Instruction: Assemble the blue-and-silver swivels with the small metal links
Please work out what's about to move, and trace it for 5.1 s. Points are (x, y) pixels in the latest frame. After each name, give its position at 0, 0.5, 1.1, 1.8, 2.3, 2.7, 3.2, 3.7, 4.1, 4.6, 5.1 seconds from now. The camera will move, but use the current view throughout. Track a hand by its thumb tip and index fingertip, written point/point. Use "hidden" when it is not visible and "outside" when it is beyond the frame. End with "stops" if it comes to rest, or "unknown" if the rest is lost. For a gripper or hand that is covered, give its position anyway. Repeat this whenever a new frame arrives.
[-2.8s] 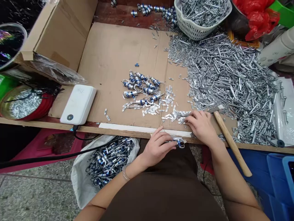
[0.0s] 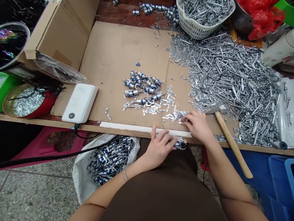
wooden-handled hammer: (230, 138) (230, 138) (230, 138) (208, 156) (215, 169) (211, 168) (235, 137) (233, 136) (233, 136) (231, 135) (231, 135)
blue-and-silver swivel: (180, 144) (179, 144) (177, 144) (179, 144) (178, 145) (178, 145) (161, 146) hidden hidden hidden hidden
blue-and-silver swivel: (144, 101) (144, 101) (144, 101) (144, 101) (144, 101) (144, 101) (144, 101) (144, 101) (137, 103) (168, 139) (175, 142)
left hand: (175, 145)/(176, 140) (175, 145)/(175, 142) (175, 145)/(175, 144) (175, 145)/(174, 144) (175, 145)/(174, 144) (175, 146)/(175, 145) (154, 149)/(154, 148) (139, 121)/(140, 113) (138, 106)/(137, 100) (165, 142)/(172, 140) (172, 144)/(174, 142)
right hand: (183, 121)/(182, 122) (194, 128)/(191, 129) (180, 136)/(180, 139) (195, 151)/(190, 138) (191, 151)/(186, 140) (189, 151)/(184, 139) (218, 117)/(220, 109) (216, 117)/(218, 109) (211, 120)/(216, 111) (186, 120)/(184, 121) (180, 146)/(177, 143)

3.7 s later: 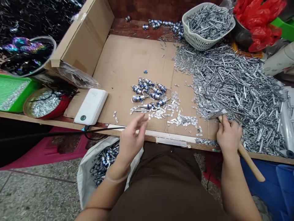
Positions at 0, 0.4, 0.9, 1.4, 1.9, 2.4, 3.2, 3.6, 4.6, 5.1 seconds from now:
wooden-handled hammer: (237, 143) (238, 143) (235, 141) (235, 141) (235, 141) (235, 141) (235, 141) (235, 141) (220, 175) (231, 161)
blue-and-silver swivel: (148, 106) (145, 107) (173, 143) (180, 146) (181, 148) (180, 150) (181, 148) (179, 148) (181, 149) (181, 148)
left hand: (146, 124)/(147, 116) (145, 110)/(145, 104) (171, 145)/(177, 144) (177, 148)/(180, 146) (178, 148)/(179, 148) (178, 151)/(180, 145) (178, 151)/(178, 148) stops
right hand: (220, 124)/(222, 115) (215, 126)/(220, 118) (191, 125)/(189, 126) (185, 150)/(183, 147) (186, 148)/(184, 145) (185, 144)/(184, 144) (187, 144)/(181, 142) (181, 144)/(181, 146) (196, 157)/(191, 146) (215, 137)/(213, 129)

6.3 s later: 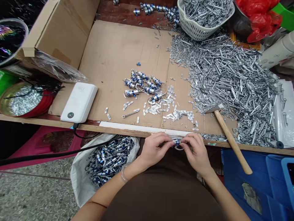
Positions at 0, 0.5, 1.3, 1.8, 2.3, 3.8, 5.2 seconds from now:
wooden-handled hammer: (229, 136) (229, 136) (229, 136) (229, 136) (229, 136) (222, 158) (233, 141)
blue-and-silver swivel: (177, 143) (176, 150) (179, 144) stops
left hand: (174, 143)/(173, 143) (177, 153)/(177, 145) (176, 146)/(176, 142) (177, 146)/(175, 144) (176, 146)/(176, 144) (177, 146)/(175, 144) (175, 142)/(175, 142)
right hand: (183, 144)/(182, 142) (181, 144)/(180, 147) (187, 137)/(184, 139) (180, 140)/(179, 142) (182, 140)/(182, 141) (204, 139)/(204, 128) (184, 145)/(182, 144)

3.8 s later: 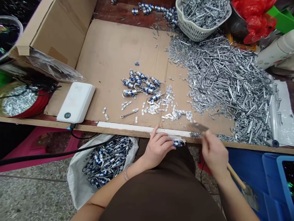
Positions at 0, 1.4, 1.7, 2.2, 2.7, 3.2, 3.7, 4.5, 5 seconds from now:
wooden-handled hammer: (220, 157) (230, 139) (230, 139) (230, 139) (230, 139) (230, 139) (230, 139) (218, 162) (214, 168)
right hand: (202, 138)/(202, 127) (182, 145)/(180, 144) (179, 143)/(178, 142) (180, 141)/(179, 142) (195, 123)/(195, 124) (180, 135)/(177, 133) (183, 142)/(175, 141) (198, 142)/(194, 135) (187, 150)/(183, 138)

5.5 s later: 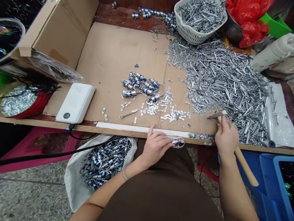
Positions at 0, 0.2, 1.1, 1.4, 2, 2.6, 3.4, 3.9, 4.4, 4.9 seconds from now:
wooden-handled hammer: (234, 146) (231, 142) stops
blue-and-silver swivel: (177, 142) (163, 146) hidden hidden hidden hidden hidden hidden hidden hidden
blue-and-silver swivel: (154, 99) (154, 99) (162, 102) (172, 137) (175, 138) (177, 137) (180, 145) (177, 144) (176, 143) (175, 143)
left hand: (174, 143)/(173, 141) (157, 149)/(158, 148) (162, 104)/(165, 95) (172, 135)/(178, 132) (176, 142)/(177, 139) (175, 142)/(179, 139) (175, 142)/(177, 142) (172, 144)/(176, 140) (172, 144)/(174, 142) (172, 144)/(173, 144)
right hand: (219, 124)/(222, 116) (218, 121)/(222, 114) (195, 119)/(193, 119) (189, 116)/(189, 116) (181, 137)/(176, 135) (184, 143)/(180, 140) (184, 141)/(181, 142) (180, 134)/(181, 134) (182, 128)/(180, 130) (178, 138)/(176, 137)

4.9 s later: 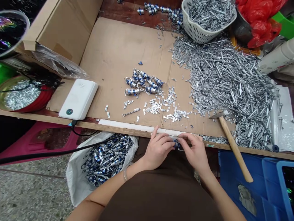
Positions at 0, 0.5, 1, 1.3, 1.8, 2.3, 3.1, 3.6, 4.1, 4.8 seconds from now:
wooden-handled hammer: (232, 143) (232, 143) (227, 155) (213, 169) (236, 152) (234, 142) stops
right hand: (180, 139)/(178, 138) (179, 139)/(179, 139) (212, 130)/(210, 127) (189, 151)/(184, 139) (219, 128)/(221, 119) (187, 118)/(186, 120) (183, 148)/(180, 141) (182, 145)/(179, 144) (179, 141)/(179, 142) (180, 136)/(177, 137)

